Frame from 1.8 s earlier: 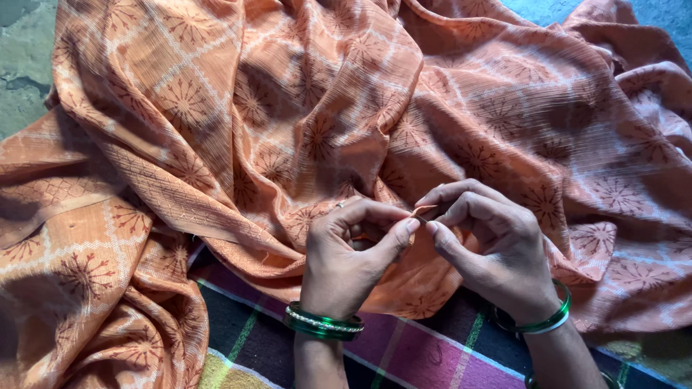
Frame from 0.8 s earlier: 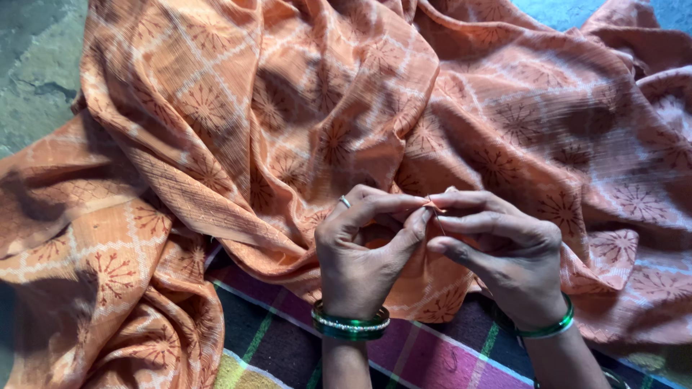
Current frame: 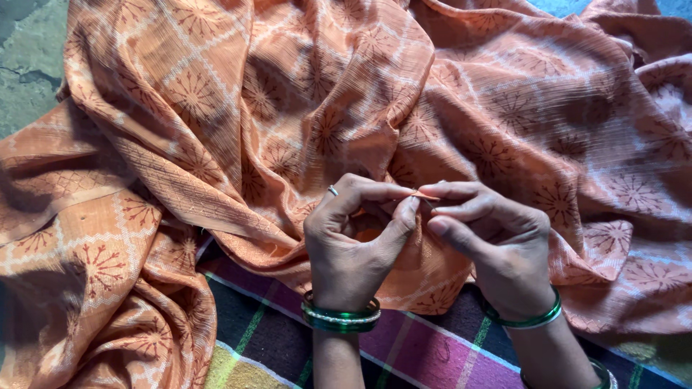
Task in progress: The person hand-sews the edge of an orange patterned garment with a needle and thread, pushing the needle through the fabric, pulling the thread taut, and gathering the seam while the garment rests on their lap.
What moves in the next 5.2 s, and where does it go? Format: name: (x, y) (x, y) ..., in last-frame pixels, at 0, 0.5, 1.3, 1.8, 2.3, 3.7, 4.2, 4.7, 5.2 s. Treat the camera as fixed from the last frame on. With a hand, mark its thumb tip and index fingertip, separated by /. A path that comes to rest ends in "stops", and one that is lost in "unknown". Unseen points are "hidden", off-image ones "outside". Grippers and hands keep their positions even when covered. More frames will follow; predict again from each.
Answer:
sewing needle with thread: (428, 204) (445, 202) (447, 208) (432, 207) (422, 196) (463, 203) (467, 201) (459, 201) (461, 202)
left hand: (413, 201)/(408, 197) (418, 214)/(421, 209) (429, 213)/(435, 208) (427, 207)/(430, 201) (405, 191)/(405, 193) (432, 209)/(431, 214) (422, 215)/(420, 202) (446, 218)/(434, 223) (430, 224)/(425, 223)
right hand: (438, 226)/(441, 217) (473, 198)/(459, 195) (471, 196)/(444, 191) (441, 215)/(454, 181) (461, 209)/(458, 193) (481, 218)/(476, 204) (483, 218)/(482, 206) (476, 222)/(470, 210) (478, 220)/(474, 208)

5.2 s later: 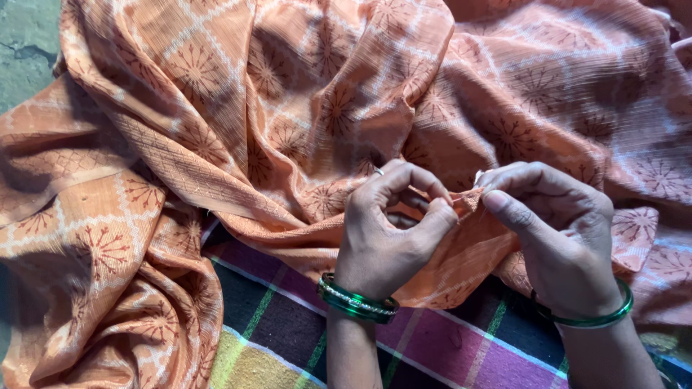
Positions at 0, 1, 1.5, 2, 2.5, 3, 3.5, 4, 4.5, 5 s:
left hand: (445, 206)/(439, 204) (399, 204)/(402, 242) (312, 259)/(308, 234) (290, 222)/(290, 205) (439, 180)/(438, 157) (481, 217)/(480, 221) (433, 183)/(443, 170) (438, 189)/(429, 168) (451, 178)/(441, 140) (449, 177)/(446, 146)
right hand: (496, 203)/(492, 190) (555, 231)/(550, 220) (618, 190)/(622, 180) outside (538, 168)/(533, 159) (577, 174)/(571, 172) (548, 163)/(553, 153) (536, 169)/(545, 159) (556, 163)/(576, 156) (545, 162)/(563, 152)

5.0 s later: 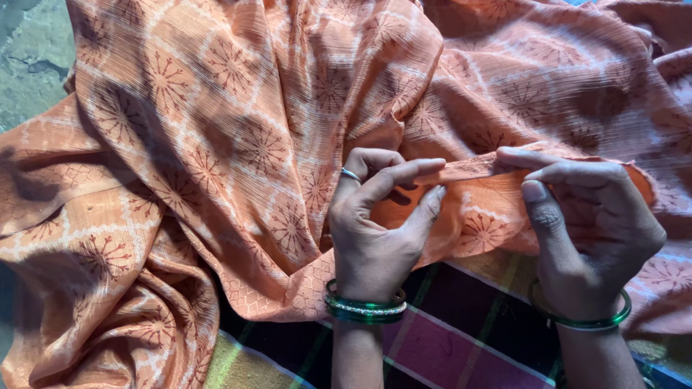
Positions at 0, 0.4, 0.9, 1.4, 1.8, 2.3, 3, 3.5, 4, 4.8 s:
sewing needle with thread: hidden hidden hidden hidden hidden hidden (583, 161) (664, 144) hidden hidden
left hand: (441, 195)/(437, 165) (438, 191)/(432, 169) (413, 187)/(407, 183) (413, 204)/(411, 201) (421, 214)/(412, 206) (428, 212)/(428, 213) (430, 196)/(427, 198) (428, 193)/(425, 198) (424, 190)/(422, 196) (447, 207)/(447, 205)
right hand: (531, 182)/(547, 173) (530, 184)/(543, 176) (478, 186)/(475, 177) (474, 192)/(476, 184) (476, 192)/(476, 185) (479, 192)/(480, 187) (606, 157)/(589, 163) (662, 169)/(652, 153) (662, 174)/(652, 161) (584, 194)/(573, 189)

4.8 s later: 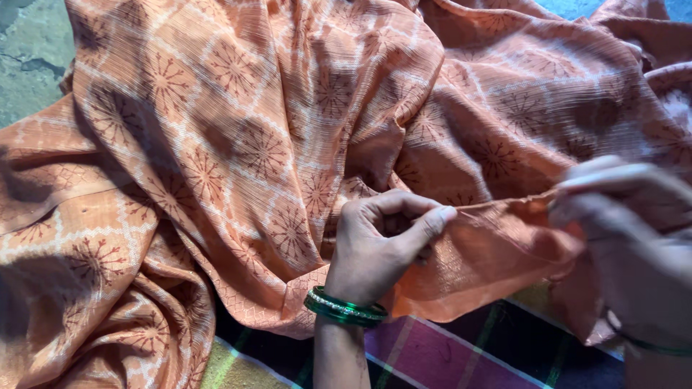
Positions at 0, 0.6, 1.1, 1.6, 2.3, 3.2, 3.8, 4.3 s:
sewing needle with thread: hidden (470, 226) (469, 224) (461, 223) (459, 221) (455, 213) (458, 204) (464, 202)
right hand: (579, 204)/(569, 198) (490, 239)/(482, 227) (486, 237)/(489, 235) (478, 238)/(481, 232) (474, 234)/(476, 231) (468, 229)/(472, 224) (476, 210)/(462, 202) (490, 199)/(474, 196)

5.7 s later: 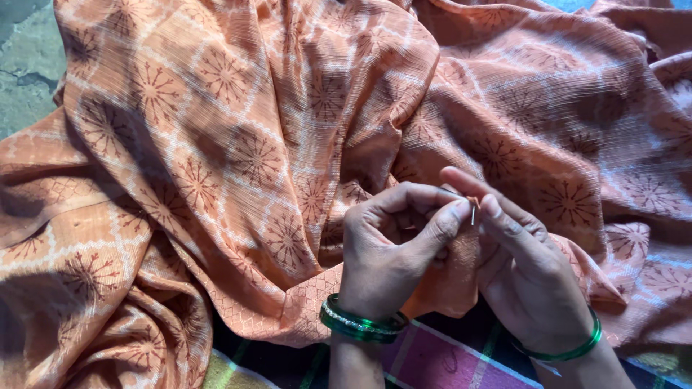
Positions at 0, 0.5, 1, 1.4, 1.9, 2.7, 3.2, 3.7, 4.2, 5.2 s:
sewing needle with thread: (472, 214) (448, 211) (442, 209) (453, 205) (530, 188) (488, 207) (463, 218) (497, 214) (493, 212) hidden
left hand: (459, 207)/(459, 203) (444, 202)/(443, 199) (445, 212)/(452, 205) (454, 202)/(460, 199) (453, 200)/(450, 198) (433, 189)/(433, 191) (433, 199)/(444, 196) (423, 203)/(430, 203) (438, 215)/(437, 219) (371, 182)/(376, 184)
right hand: (493, 202)/(451, 175) (472, 201)/(507, 128) (467, 216)/(453, 193) (470, 209)/(470, 203) (580, 174)/(584, 163) (630, 215)/(624, 207) (484, 235)/(478, 215) (514, 215)/(509, 201) (509, 213)/(511, 206) (630, 212)/(612, 225)

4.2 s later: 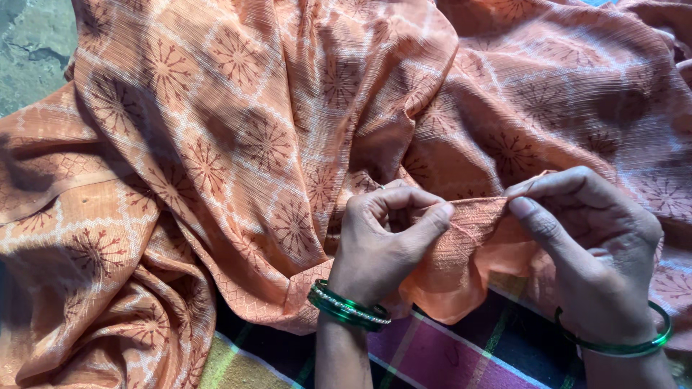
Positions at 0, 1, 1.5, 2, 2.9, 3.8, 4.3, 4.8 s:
sewing needle with thread: (506, 205) hidden hidden hidden hidden hidden (491, 234) (516, 214)
left hand: (449, 207)/(447, 210) (381, 171)/(386, 173) (404, 179)/(411, 182) (414, 177)/(420, 178) (399, 176)/(407, 181) (392, 179)/(395, 189) (437, 206)/(446, 207) (427, 207)/(432, 207)
right hand: (523, 207)/(525, 200) (651, 208)/(632, 222) (537, 373)/(531, 378) (555, 339)/(552, 346) (632, 384)/(627, 386) (509, 336)/(506, 335) (504, 228)/(498, 217) (532, 203)/(532, 192)

